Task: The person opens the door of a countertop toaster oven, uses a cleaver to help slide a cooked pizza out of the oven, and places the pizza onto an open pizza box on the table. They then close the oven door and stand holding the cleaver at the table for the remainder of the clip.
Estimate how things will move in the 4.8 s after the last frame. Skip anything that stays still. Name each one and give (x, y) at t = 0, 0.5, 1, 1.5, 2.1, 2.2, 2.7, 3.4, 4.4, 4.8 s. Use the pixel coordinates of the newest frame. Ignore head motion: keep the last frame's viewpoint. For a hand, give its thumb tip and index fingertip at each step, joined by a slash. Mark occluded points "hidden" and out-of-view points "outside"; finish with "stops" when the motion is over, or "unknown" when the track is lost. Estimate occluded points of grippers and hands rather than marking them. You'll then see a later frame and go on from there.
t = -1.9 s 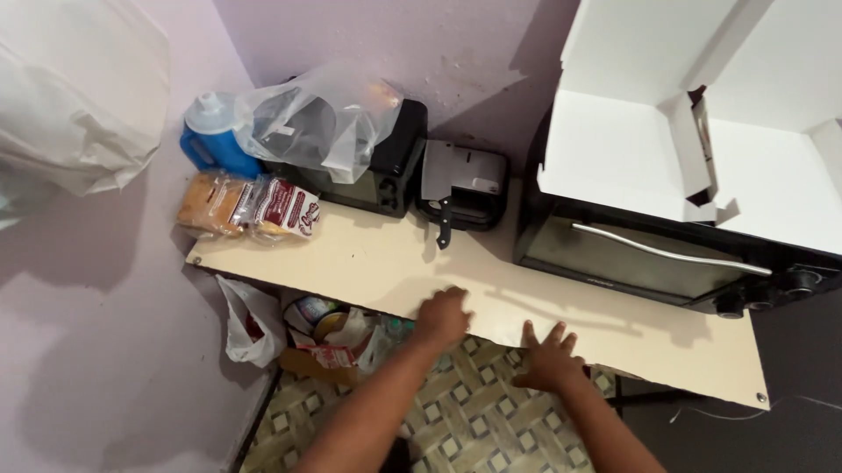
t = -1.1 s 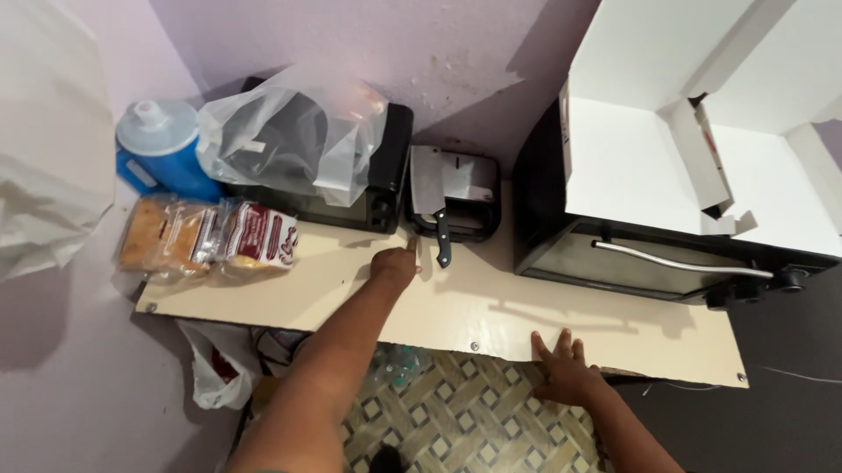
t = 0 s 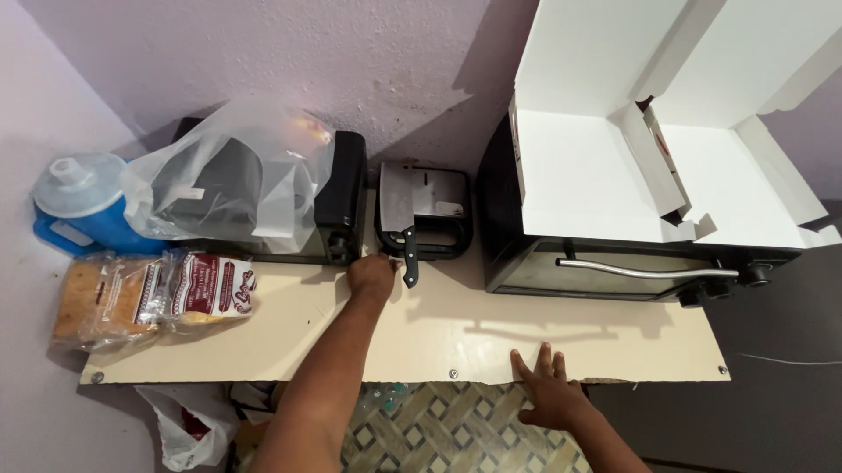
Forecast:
left hand: (400, 262)/(380, 265) (400, 275)/(385, 264) (388, 303)/(374, 303) (374, 416)/(378, 417) (387, 331)/(381, 314) (397, 309)/(386, 282) (395, 274)/(382, 248) (398, 275)/(375, 249) (380, 346)/(358, 302) unknown
right hand: (523, 423)/(515, 353) (525, 424)/(514, 353) (527, 412)/(512, 343) (519, 413)/(512, 346) (522, 415)/(514, 345) (525, 414)/(516, 345) (526, 416)/(516, 348) (528, 414)/(519, 347) (561, 328)/(601, 289) unknown

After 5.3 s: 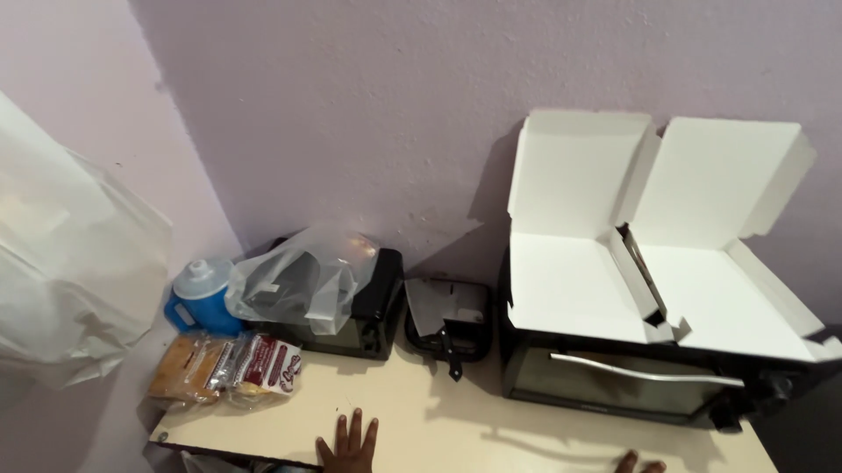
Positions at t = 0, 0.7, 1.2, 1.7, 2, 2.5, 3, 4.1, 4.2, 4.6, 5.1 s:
left hand: (376, 456)/(375, 422) outside/(362, 431) outside/(366, 424) outside/(367, 422) outside/(366, 424) (416, 472)/(387, 412) (441, 433)/(428, 390) (417, 379)/(391, 351) (417, 376)/(389, 349) (423, 388)/(398, 355) (428, 412)/(411, 375)
right hand: outside/(610, 439) outside/(627, 462) outside/(626, 463) outside/(628, 463) outside/(627, 460) outside/(635, 452) outside/(627, 447) outside/(630, 457) outside/(629, 458) outside/(630, 464) outside/(631, 465)

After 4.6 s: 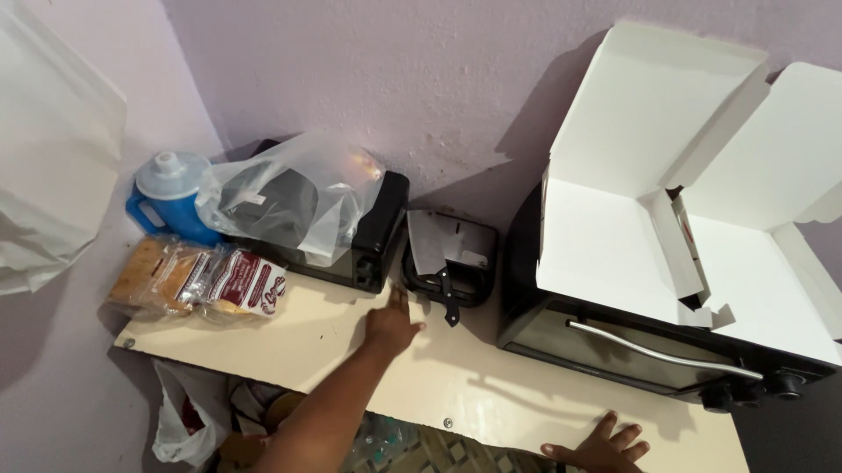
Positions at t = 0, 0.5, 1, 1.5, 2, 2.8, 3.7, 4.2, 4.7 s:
cleaver with black handle: (432, 258) (432, 258) (432, 258) (432, 258) (432, 258) (432, 258) (435, 261) (422, 311) (437, 385)
left hand: (424, 324)/(400, 286) (427, 349)/(413, 309) (422, 316)/(396, 285) (429, 335)/(414, 297) (432, 336)/(409, 294) (359, 398)/(338, 354) (369, 415)/(340, 353) stops
right hand: (549, 446)/(611, 416) (551, 454)/(615, 418) (550, 450)/(611, 419) (549, 449)/(611, 416) (549, 450)/(611, 417) (554, 447)/(617, 414) (463, 321)/(457, 324) (435, 392)/(429, 399) (428, 436)/(422, 425)

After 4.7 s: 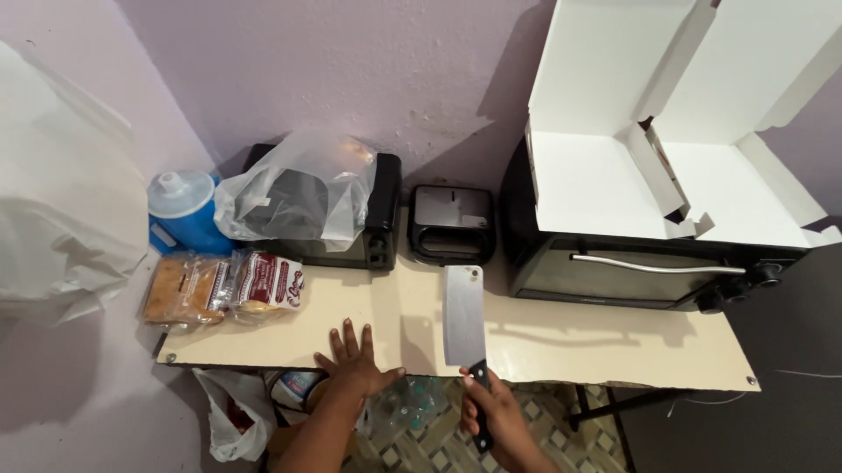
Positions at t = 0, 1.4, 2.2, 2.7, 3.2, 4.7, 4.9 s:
cleaver with black handle: (466, 336) (453, 408) (440, 421) (447, 419) (449, 416) (459, 429) (459, 426)
left hand: (403, 375)/(366, 326) (413, 355)/(416, 351) (401, 368)/(396, 358) (417, 418)/(390, 394) (417, 422)/(395, 385) (401, 399)/(394, 399) (410, 403)/(398, 393)
right hand: (468, 378)/(460, 372) (471, 446)/(486, 461) (478, 459)/(486, 471) (477, 465)/(485, 455) (480, 467)/(487, 447) outside/(496, 462) (486, 472)/(495, 455)

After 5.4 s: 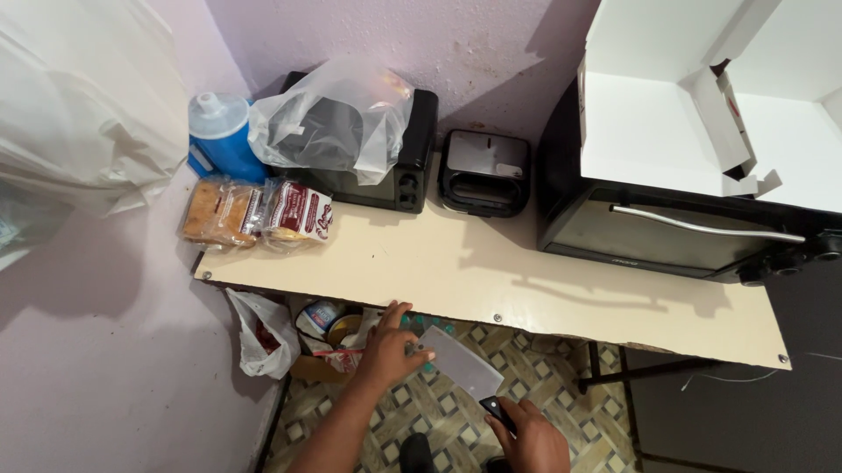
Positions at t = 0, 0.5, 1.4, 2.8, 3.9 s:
cleaver with black handle: (471, 373) (477, 450) outside outside outside
left hand: (431, 358)/(414, 348) (416, 348)/(415, 349) (523, 362)/(504, 354) (531, 368)/(514, 368) (483, 311)/(466, 318)
right hand: (492, 419)/(502, 405) outside outside outside outside

